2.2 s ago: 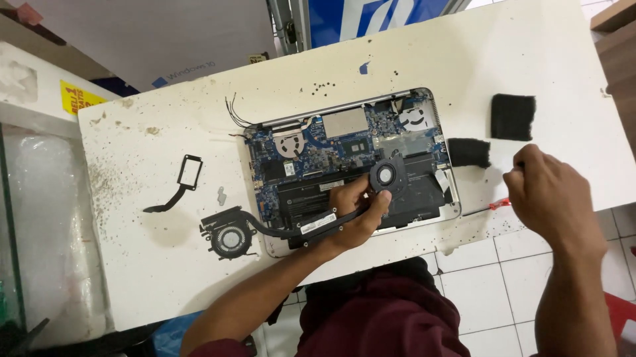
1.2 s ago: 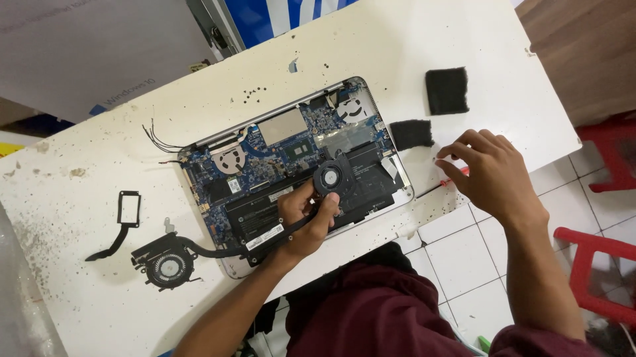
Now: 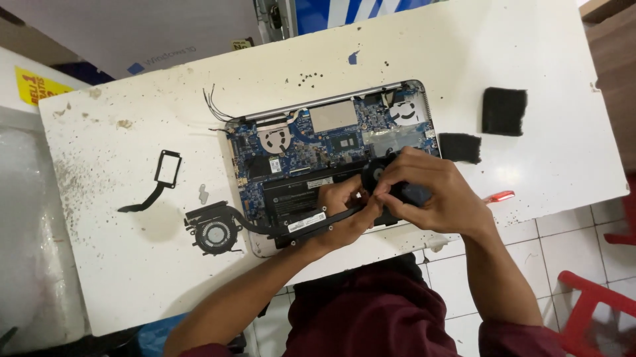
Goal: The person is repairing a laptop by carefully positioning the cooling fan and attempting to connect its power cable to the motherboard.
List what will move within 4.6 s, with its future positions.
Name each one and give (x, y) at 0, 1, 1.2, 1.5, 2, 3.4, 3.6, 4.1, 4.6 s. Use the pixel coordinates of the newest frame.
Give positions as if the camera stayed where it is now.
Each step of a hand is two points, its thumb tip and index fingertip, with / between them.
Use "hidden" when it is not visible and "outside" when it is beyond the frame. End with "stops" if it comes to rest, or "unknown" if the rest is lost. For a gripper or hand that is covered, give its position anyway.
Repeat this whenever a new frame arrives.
black dual-fan heatsink assembly: (307, 224) (304, 224) (304, 224) (304, 223) (302, 224) (295, 213) stops
left hand: (383, 191)/(377, 207) (369, 196)/(366, 200) (370, 193)/(355, 207) (365, 195)/(347, 208) (358, 197)/(341, 208) (360, 194)/(362, 200) (361, 194)/(358, 201) (362, 193)/(359, 201) (367, 191)/(359, 202)
right hand: (374, 196)/(376, 195) (361, 196)/(359, 187) (359, 191)/(355, 187) (363, 191)/(354, 185) (357, 190)/(355, 182) (367, 189)/(363, 181) (370, 184)/(367, 181) (373, 183)/(372, 179) (392, 173)/(390, 168)

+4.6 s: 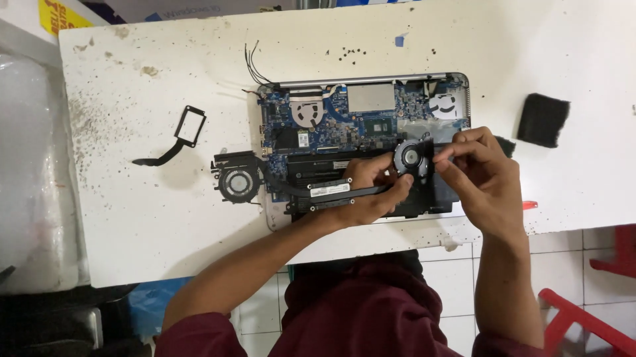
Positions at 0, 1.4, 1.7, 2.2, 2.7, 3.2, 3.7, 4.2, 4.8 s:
black dual-fan heatsink assembly: (330, 192) (332, 199) (332, 199) (333, 200) (335, 200) (335, 200) (333, 202) (333, 205) (335, 207)
right hand: (439, 162)/(438, 158) (398, 173)/(400, 169) (396, 172)/(398, 168) (395, 172)/(398, 166) (399, 172)/(402, 163) (399, 170)/(404, 161) (402, 180)/(403, 167) (400, 180)/(404, 166) (399, 180)/(417, 155)

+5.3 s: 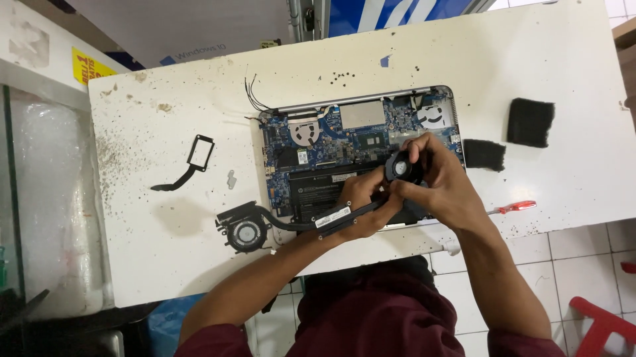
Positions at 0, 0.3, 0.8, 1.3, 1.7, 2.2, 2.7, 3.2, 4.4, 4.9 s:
black dual-fan heatsink assembly: (333, 219) (328, 211) (326, 210) (320, 204) (318, 202) (317, 201) (316, 195) (316, 191) (314, 197) (314, 197)
thin black screwdriver: hidden hidden hidden hidden hidden hidden hidden (436, 163) (401, 170) (398, 169)
left hand: (398, 181)/(397, 191) (400, 181)/(397, 192) (397, 184)/(396, 192) (396, 188)/(397, 189) (387, 186)/(397, 189) (379, 180)/(394, 190) (377, 167)/(392, 190) (379, 168)/(392, 190) (388, 185)/(397, 186) (385, 189)/(395, 188)
right hand: (393, 190)/(411, 163) (390, 185)/(404, 164) (385, 183)/(396, 162) (392, 176)/(407, 159) (389, 178)/(405, 159) (380, 181)/(401, 160) (390, 179)/(410, 157) (462, 160)/(420, 164) (402, 165)/(388, 172) (391, 167)/(388, 157)

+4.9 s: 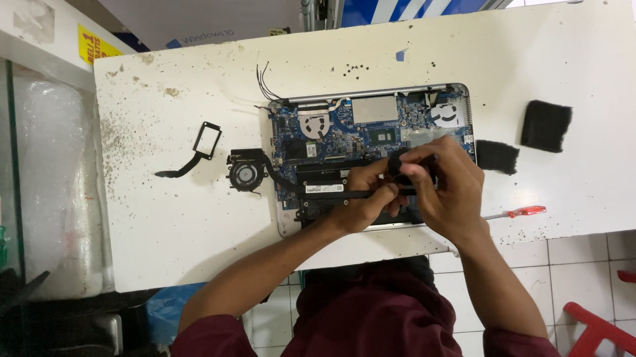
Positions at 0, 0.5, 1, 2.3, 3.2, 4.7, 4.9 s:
right hand: (409, 165)/(406, 154) (415, 164)/(430, 149) (417, 165)/(425, 158) (411, 171)/(430, 168) (416, 172)/(426, 176) (413, 179)/(437, 172) (419, 178)/(430, 172)

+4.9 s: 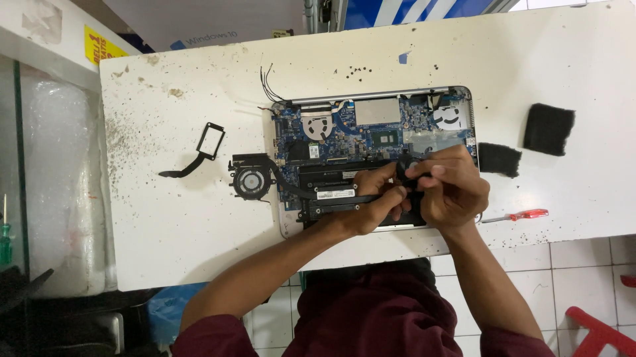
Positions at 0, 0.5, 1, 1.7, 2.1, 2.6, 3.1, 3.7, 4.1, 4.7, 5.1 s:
black dual-fan heatsink assembly: (336, 196) (334, 196) (333, 195) (331, 197) (332, 195) (333, 197) (332, 198) (333, 197) (329, 194) (326, 192) (323, 191)
thin black screwdriver: (426, 175) (472, 155) hidden hidden hidden hidden hidden hidden hidden hidden hidden
left hand: (405, 189)/(413, 191) (403, 187)/(412, 188) (401, 187)/(411, 187) (402, 189)/(409, 190) (403, 189)/(411, 192) (405, 188)/(412, 190) (404, 188)/(409, 192) (407, 185)/(411, 190) (404, 185)/(408, 191) (400, 185)/(408, 188) (396, 179)/(405, 179)
right hand: (421, 179)/(432, 174) (485, 155)/(497, 149) (433, 173)/(415, 168) (450, 173)/(433, 170) (450, 168)/(423, 167) (468, 176)/(485, 191) (458, 178)/(443, 181) (447, 165)/(436, 159) (439, 168)/(427, 169) (432, 165)/(441, 157) (444, 172)/(440, 167)

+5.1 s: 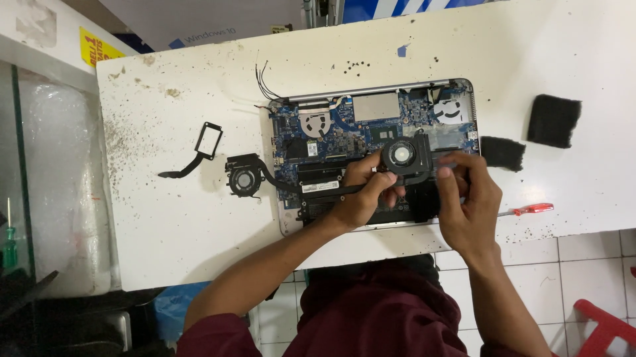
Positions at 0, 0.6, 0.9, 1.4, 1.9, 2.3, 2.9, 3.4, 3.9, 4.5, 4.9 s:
black dual-fan heatsink assembly: (321, 189) (326, 194) (331, 196) stops
left hand: (395, 175)/(404, 175) (401, 176)/(408, 177) (409, 174)/(408, 179) (410, 172)/(413, 174) (408, 172)/(408, 178) (409, 171)/(411, 176) (409, 173)/(408, 179) (410, 175)/(410, 181) (411, 180)/(413, 177) (409, 175)/(410, 183) (408, 171)/(407, 180)
right hand: (444, 168)/(441, 163) (383, 231)/(378, 234) (381, 230)/(378, 234) (383, 231)/(377, 228) (425, 229)/(397, 221) (389, 232)/(400, 242) (381, 232)/(380, 231) (378, 226)/(383, 225) (392, 236)/(384, 230) (388, 232)/(389, 237) (380, 233)/(387, 236)

